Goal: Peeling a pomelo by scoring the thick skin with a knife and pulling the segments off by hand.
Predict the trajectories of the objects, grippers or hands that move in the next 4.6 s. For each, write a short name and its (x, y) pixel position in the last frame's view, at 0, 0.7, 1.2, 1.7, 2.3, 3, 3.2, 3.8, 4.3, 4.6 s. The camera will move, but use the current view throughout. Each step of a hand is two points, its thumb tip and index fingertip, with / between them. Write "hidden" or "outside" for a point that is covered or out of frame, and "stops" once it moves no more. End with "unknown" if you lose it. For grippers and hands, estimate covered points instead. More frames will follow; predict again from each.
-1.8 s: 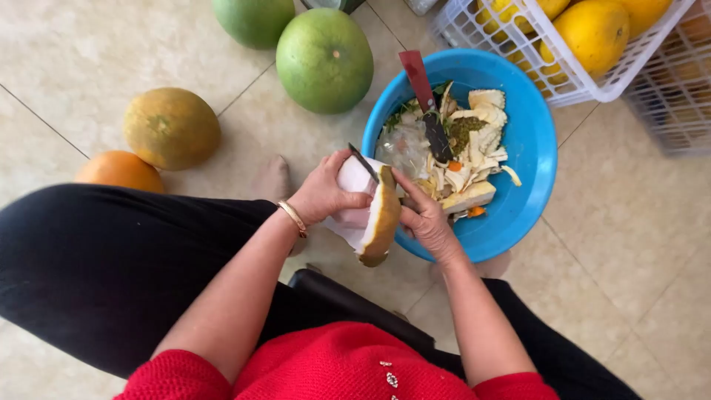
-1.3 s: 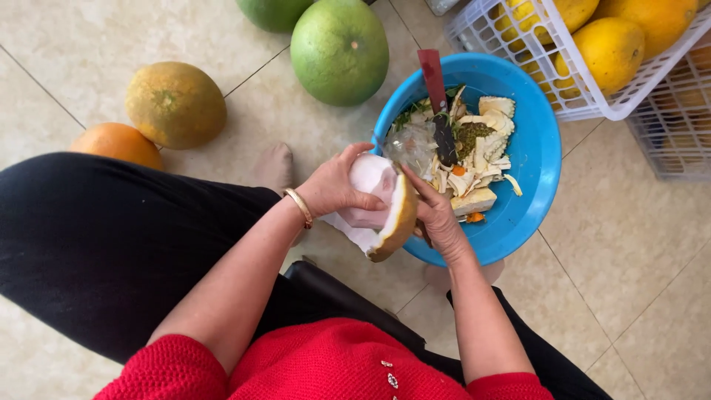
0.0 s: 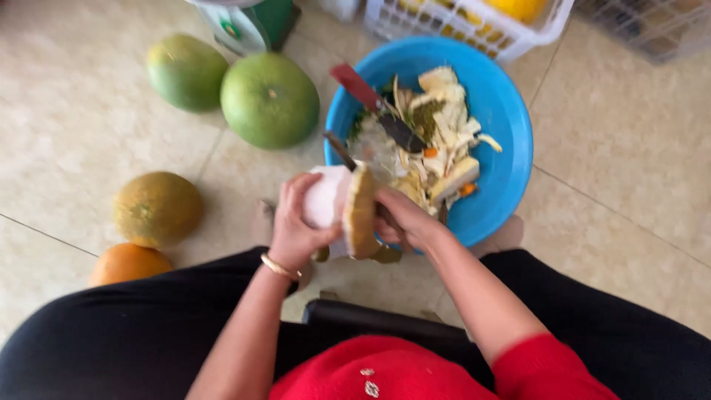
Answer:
pomelo with pale pink pith: (333, 202) outside hidden hidden (400, 166) (392, 191) (387, 189) (383, 183) (389, 177) (390, 179)
knife with wooden handle: (375, 200) outside hidden hidden (469, 183) (431, 202) (428, 208) (430, 201) (438, 194) (443, 200)
long strip of yellow-green pomelo rind: (360, 217) outside outside outside (494, 150) (456, 168) (460, 169) (456, 166) (469, 156) (477, 156)

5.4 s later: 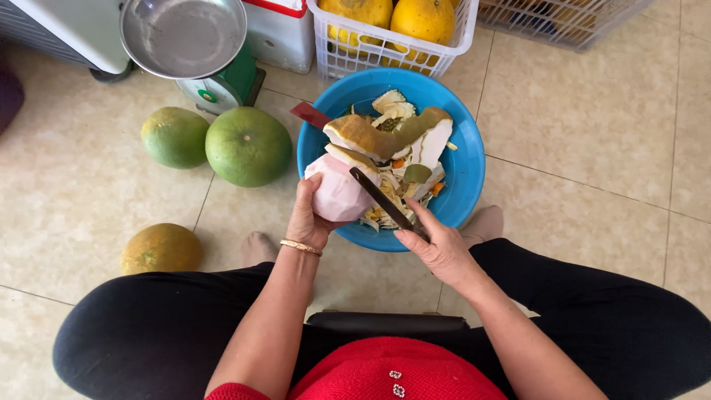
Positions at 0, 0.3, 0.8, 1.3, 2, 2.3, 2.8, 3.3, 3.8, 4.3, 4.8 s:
pomelo with pale pink pith: (340, 188) (345, 192) (354, 197) (358, 218) (394, 197) (386, 197) (356, 183) (328, 167) (319, 161) (359, 186) (338, 166)
knife with wooden handle: (400, 218) (397, 200) (408, 190) (409, 190) (441, 177) (433, 192) (419, 224) (366, 220) (413, 249) (413, 176) (373, 197)
long strip of yellow-green pomelo rind: (389, 139) (396, 142) (404, 144) (403, 137) stops
left hand: (320, 172)/(314, 168) (326, 176)/(321, 164) (325, 176)/(341, 173) (322, 187)/(356, 185) (352, 211)/(359, 183) (351, 204)/(359, 156) (332, 186)/(322, 163) (318, 171)/(295, 152) (281, 178)/(298, 158) (328, 194)/(334, 153) (336, 187)/(305, 136)
right hand: (392, 231)/(405, 198) (386, 204)/(394, 176) (399, 194)/(396, 175) (414, 181)/(399, 178) (437, 189)/(414, 200) (439, 182)/(398, 202) (420, 239)/(422, 178) (357, 207)/(359, 166) (415, 233)/(416, 202) (389, 171)/(417, 119) (365, 175)/(358, 139)

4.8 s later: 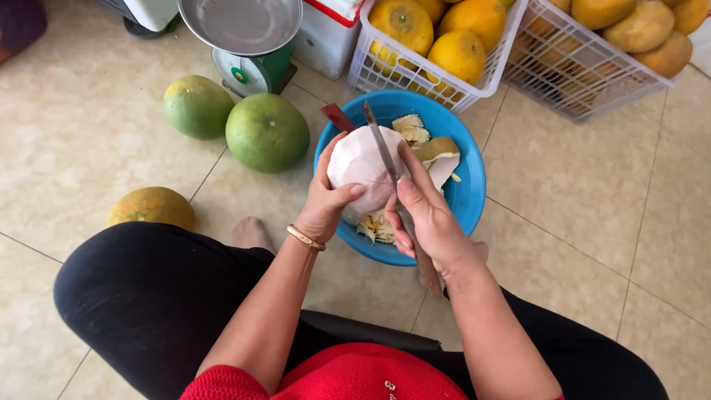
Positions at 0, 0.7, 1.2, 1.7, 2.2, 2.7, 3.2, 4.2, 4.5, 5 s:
pomelo with pale pink pith: (367, 167) (383, 165) (374, 178) (360, 167) (349, 160) (362, 192) (371, 193) (365, 164) (361, 142) (362, 147)
knife with wooden handle: (401, 200) (427, 184) (417, 210) (391, 218) (460, 272) (454, 283) (425, 279) (397, 230) (388, 225) (416, 233)
left hand: (364, 185)/(340, 132) (357, 183)/(353, 143) (357, 182)/(345, 144) (342, 167)/(332, 139) (312, 157)/(343, 142) (327, 182)/(347, 169) (338, 180)/(349, 159) (352, 184)/(323, 130) (350, 162)/(311, 118) (344, 158)/(316, 114)
right hand: (403, 177)/(397, 145) (420, 181)/(435, 161) (427, 189)/(418, 157) (391, 197)/(390, 165) (497, 272)/(436, 290) (484, 237)/(445, 202) (410, 245)/(411, 193) (381, 219)/(406, 174) (385, 184)/(410, 145) (389, 197)/(402, 146)

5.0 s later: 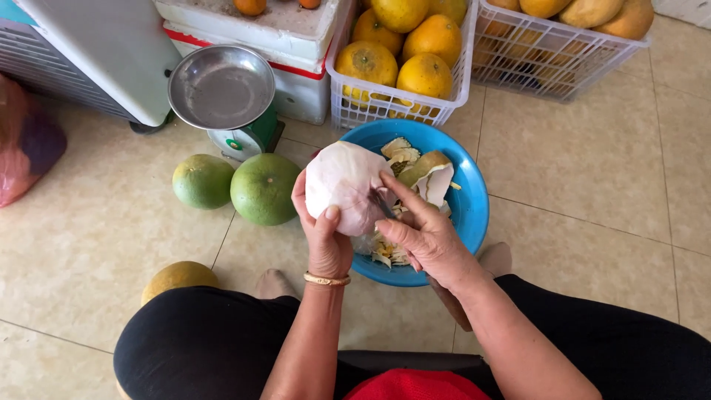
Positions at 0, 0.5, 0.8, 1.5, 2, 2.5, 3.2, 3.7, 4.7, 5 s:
pomelo with pale pink pith: (348, 188) (354, 194) (382, 226) (385, 233) (386, 217) (394, 238) (383, 249) (391, 249) (364, 227) (368, 243)
knife with wooden handle: (417, 256) (425, 253) (442, 224) (434, 239) (461, 281) (477, 237) (470, 240) (464, 246) hidden hidden
left hand: (332, 203)/(301, 169) (320, 200)/(316, 174) (352, 203)/(365, 182) (366, 206)/(375, 195) (337, 224)/(350, 183) (367, 230)/(385, 203) (367, 225)/(386, 213) (371, 228)/(392, 208) (338, 219)/(346, 198) (355, 229)/(359, 207)
right hand: (382, 228)/(384, 178) (403, 210)/(377, 190) (426, 247)/(387, 179) (405, 251)/(396, 208) (448, 216)/(431, 235) (455, 267)/(412, 201) (430, 268)/(397, 216) (419, 252)/(400, 210) (413, 202)/(410, 161) (382, 235)/(381, 207)

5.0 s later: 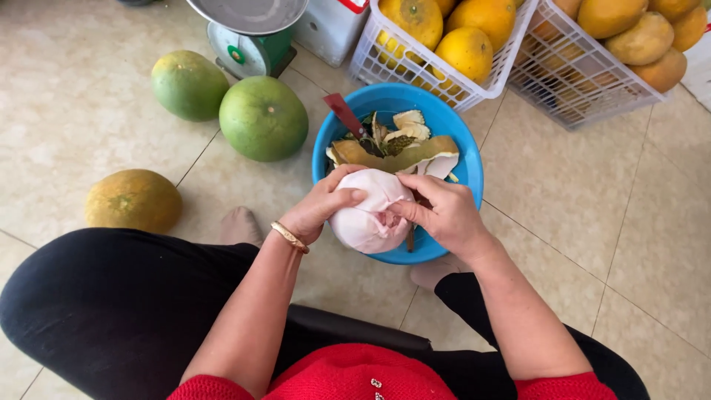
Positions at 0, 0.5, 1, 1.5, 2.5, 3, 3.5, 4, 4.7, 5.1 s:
pomelo with pale pink pith: (371, 211) (376, 229) (377, 230) (387, 239) (373, 208) (389, 208) (385, 215) (392, 224) (371, 187) (369, 185)
left hand: (362, 192)/(368, 171) (365, 207)/(377, 189) (368, 215)/(378, 186) (362, 225)/(387, 195) (358, 197)/(362, 169) (373, 212)/(373, 162) (390, 222)/(376, 176) (369, 228)/(382, 178) (368, 171)/(349, 166) (366, 169)/(346, 167)
right hand: (391, 208)/(398, 178) (415, 188)/(414, 194) (395, 221)/(394, 187) (412, 181)/(415, 188) (412, 204)/(401, 192) (397, 218)/(414, 169) (410, 186)/(418, 193) (410, 162)/(407, 170) (390, 200)/(402, 172) (414, 183)/(406, 172)

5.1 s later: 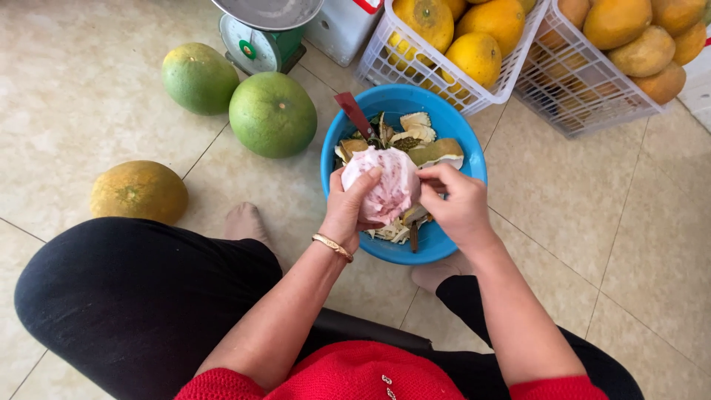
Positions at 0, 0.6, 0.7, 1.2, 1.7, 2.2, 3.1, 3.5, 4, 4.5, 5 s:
pomelo with pale pink pith: (380, 184) (380, 179) (381, 180) (390, 192) (391, 230) (380, 171) (381, 174) (383, 183) (385, 182) (374, 197) (380, 171)
left hand: (378, 168)/(356, 167) (375, 169)/(353, 151) (380, 173)/(355, 149) (391, 198)/(366, 151) (371, 209)/(391, 169) (359, 162)/(353, 156) (358, 167)/(354, 148) (361, 174)/(361, 155) (357, 172)/(363, 149) (335, 176)/(377, 168) (344, 155)/(377, 150)
right hand: (425, 184)/(418, 173) (431, 175)/(433, 168) (406, 201)/(429, 149) (443, 159)/(441, 158) (420, 162)/(418, 166) (384, 195)/(418, 157) (406, 181)/(418, 141) (428, 174)/(419, 159) (434, 162)/(435, 162) (410, 146)/(418, 147) (371, 227)/(420, 149)

